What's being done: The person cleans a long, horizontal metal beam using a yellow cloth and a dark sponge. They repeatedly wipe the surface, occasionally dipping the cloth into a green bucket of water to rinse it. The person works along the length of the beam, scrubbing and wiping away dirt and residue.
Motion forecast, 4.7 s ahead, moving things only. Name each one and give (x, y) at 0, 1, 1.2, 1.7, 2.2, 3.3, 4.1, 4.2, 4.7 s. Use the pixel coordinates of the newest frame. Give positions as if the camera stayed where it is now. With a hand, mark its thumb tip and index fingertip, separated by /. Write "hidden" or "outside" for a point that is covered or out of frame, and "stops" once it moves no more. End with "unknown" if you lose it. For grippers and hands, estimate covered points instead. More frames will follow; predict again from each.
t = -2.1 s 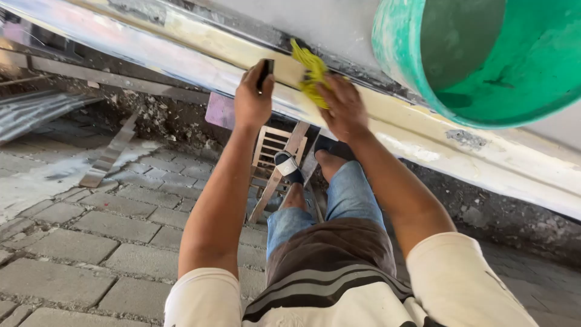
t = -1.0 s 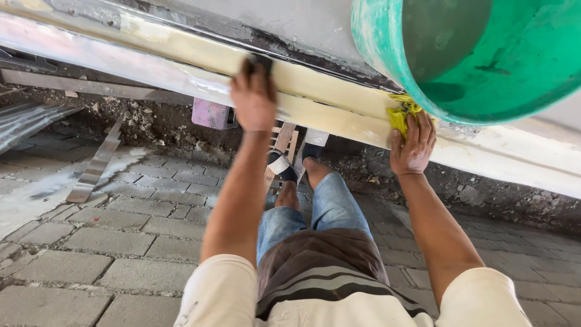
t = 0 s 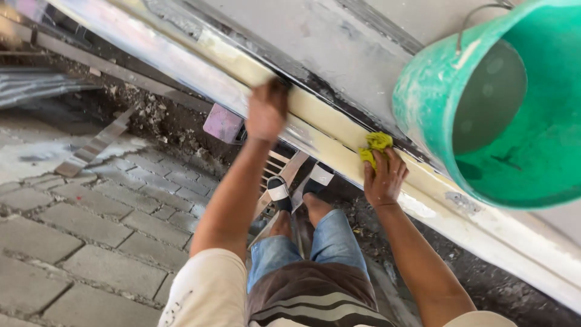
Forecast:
yellow cloth: (375, 148) (317, 113) (316, 111) (315, 112) (316, 114) (321, 114) (317, 114) stops
dark sponge: (279, 88) (252, 65) (259, 71) (241, 58) (242, 65) (298, 102) (239, 65) (254, 78) (247, 71)
left hand: (287, 90)/(290, 85) (262, 66)/(257, 62) (269, 73)/(267, 65) (249, 63)/(242, 54) (251, 74)/(246, 63) (300, 106)/(297, 98) (251, 73)/(242, 67) (265, 82)/(258, 74) (257, 77)/(249, 70)
right hand: (368, 162)/(377, 150) (315, 132)/(316, 116) (315, 130)/(315, 116) (315, 131)/(316, 116) (318, 133)/(319, 117) (320, 135)/(322, 119) (317, 134)/(317, 118) stops

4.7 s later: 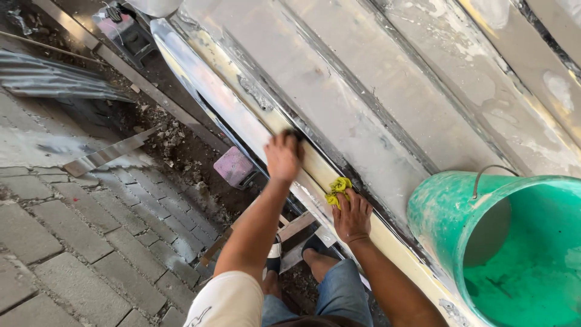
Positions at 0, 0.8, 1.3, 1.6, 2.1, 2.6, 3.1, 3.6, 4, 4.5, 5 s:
yellow cloth: (339, 191) (338, 191) (338, 191) (338, 189) (340, 190) (337, 195) (343, 202) (373, 230) (374, 227) (372, 227) (355, 212)
dark sponge: (292, 137) (277, 119) (270, 112) (319, 171) (326, 175) (310, 166) (319, 168) (318, 160) (311, 150) (301, 149) (294, 151)
left hand: (300, 144)/(294, 137) (286, 129)/(278, 120) (277, 121)/(270, 115) (319, 174)/(319, 166) (328, 173)/(327, 169) (315, 174)/(313, 167) (324, 178)/(321, 170) (321, 165)/(323, 160) (316, 157)/(317, 150) (307, 153)/(310, 147) (302, 157)/(295, 152)
right hand: (334, 207)/(338, 193) (335, 206)/(339, 192) (335, 207)/(338, 193) (334, 206)/(339, 193) (335, 207)/(339, 194) (334, 212)/(338, 199) (340, 219)/(346, 207) (364, 244)/(374, 235) (365, 240)/(376, 227) (365, 240)/(375, 227) (349, 226)/(357, 212)

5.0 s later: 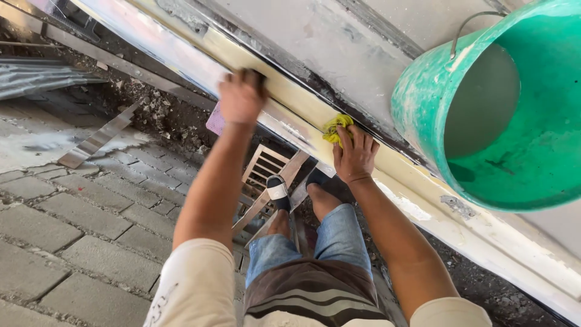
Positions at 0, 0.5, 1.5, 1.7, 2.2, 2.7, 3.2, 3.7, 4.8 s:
yellow cloth: (338, 128) (364, 142) stops
dark sponge: (254, 80) (254, 71) (273, 71) (307, 98) (279, 82) (256, 67) (255, 66) (274, 75) (317, 105)
left hand: (264, 84)/(257, 81) (264, 80)/(258, 71) (285, 78)/(283, 69) (314, 102)/(312, 94) (286, 84)/(282, 79) (268, 70)/(261, 69) (264, 69)/(264, 64) (277, 80)/(285, 73) (325, 108)/(327, 107)
right hand: (336, 145)/(340, 127) (363, 158)/(366, 141) stops

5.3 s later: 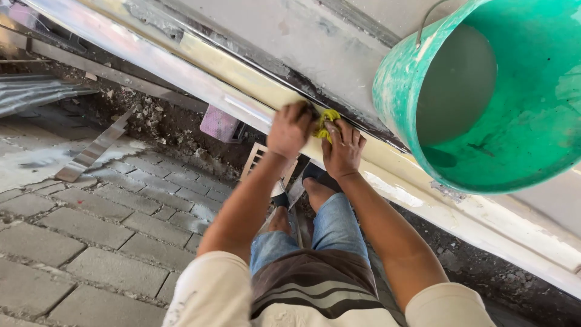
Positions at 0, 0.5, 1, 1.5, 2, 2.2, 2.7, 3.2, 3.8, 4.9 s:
yellow cloth: (326, 124) (314, 118) (304, 118) (360, 149) (377, 159) (403, 171) (407, 173) (377, 163) (394, 101) (407, 150)
dark sponge: (306, 111) (283, 101) (286, 104) (344, 137) (359, 148) (336, 132) (373, 147) (341, 132) (352, 138) (338, 122)
green plastic bucket: (484, 93) (484, 93) (484, 93) (484, 93) (484, 93) (484, 93) (484, 93) (484, 93) (493, 47) (552, 25)
left hand: (317, 118)/(311, 113) (287, 102)/(288, 97) (292, 105)/(285, 97) (347, 148)/(345, 139) (359, 154)/(359, 148) (341, 139)/(344, 134) (373, 156)/(371, 149) (345, 137)/(341, 127) (355, 147)/(351, 130) (344, 132)/(341, 121)
right hand: (326, 142)/(328, 123) (315, 134)/(316, 115) (304, 135)/(304, 114) (353, 164)/(358, 148) (371, 172)/(380, 156) (394, 183)/(404, 168) (404, 179)/(423, 165) (389, 149)/(395, 147) (400, 92)/(416, 90) (390, 161)/(400, 151)

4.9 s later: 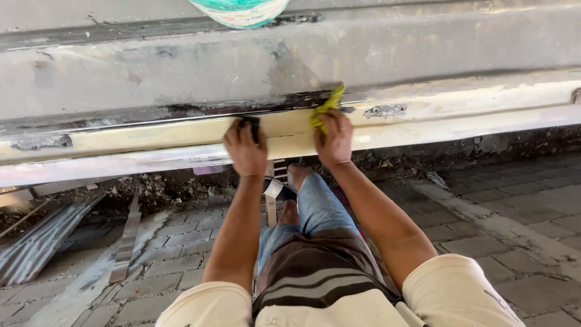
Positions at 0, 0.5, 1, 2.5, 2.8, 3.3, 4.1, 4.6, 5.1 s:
yellow cloth: (327, 111) (356, 44) (400, 71) (263, 66) stops
dark sponge: (250, 127) (236, 111) (296, 80) (319, 71) (339, 48) (345, 46) (364, 50) (341, 45) (305, 55)
left hand: (261, 131)/(252, 124) (245, 114)/(231, 105) (310, 87)/(297, 79) (269, 88)/(254, 66) (271, 97)/(270, 72) (268, 94)/(263, 69) stops
right hand: (320, 129)/(321, 115) (328, 61)/(350, 36) (392, 82)/(402, 66) (323, 86)/(316, 72) (332, 62)/(340, 41) (334, 55)/(347, 43) (361, 64)/(364, 51) (336, 62)/(343, 42) (303, 75)/(299, 60)

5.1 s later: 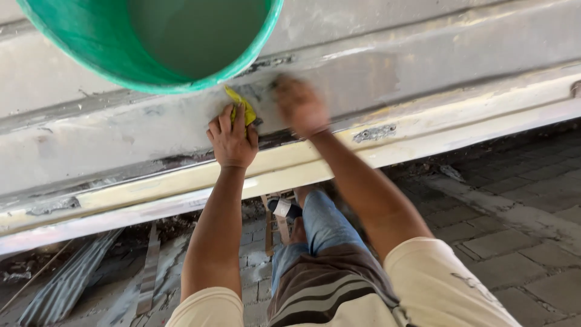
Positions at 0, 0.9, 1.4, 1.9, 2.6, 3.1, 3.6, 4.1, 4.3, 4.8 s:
yellow cloth: (241, 107) (239, 109) (238, 109) (239, 110) (236, 111) (234, 112) (235, 111) (233, 110) (227, 110) (214, 111)
dark sponge: (281, 85) (313, 105) (332, 68) (357, 63) (263, 67) (282, 83) (295, 74) (342, 63) (241, 93) (291, 93)
left hand: (250, 127)/(241, 105) (249, 126)/(239, 105) (246, 126)/(237, 106) (247, 127)/(235, 107) (247, 128)/(234, 108) (244, 129)/(232, 108) (245, 130)/(233, 108) (243, 128)/(231, 107) (240, 125)/(229, 109) (220, 127)/(203, 111)
right hand: (282, 104)/(275, 91) (309, 122)/(311, 110) (322, 81)/(329, 69) (350, 65)/(358, 58) (259, 77)/(263, 66) (278, 103)/(277, 89) (288, 92)/(291, 87) (333, 72)/(338, 61) (245, 109)/(241, 100) (287, 111)/(287, 100)

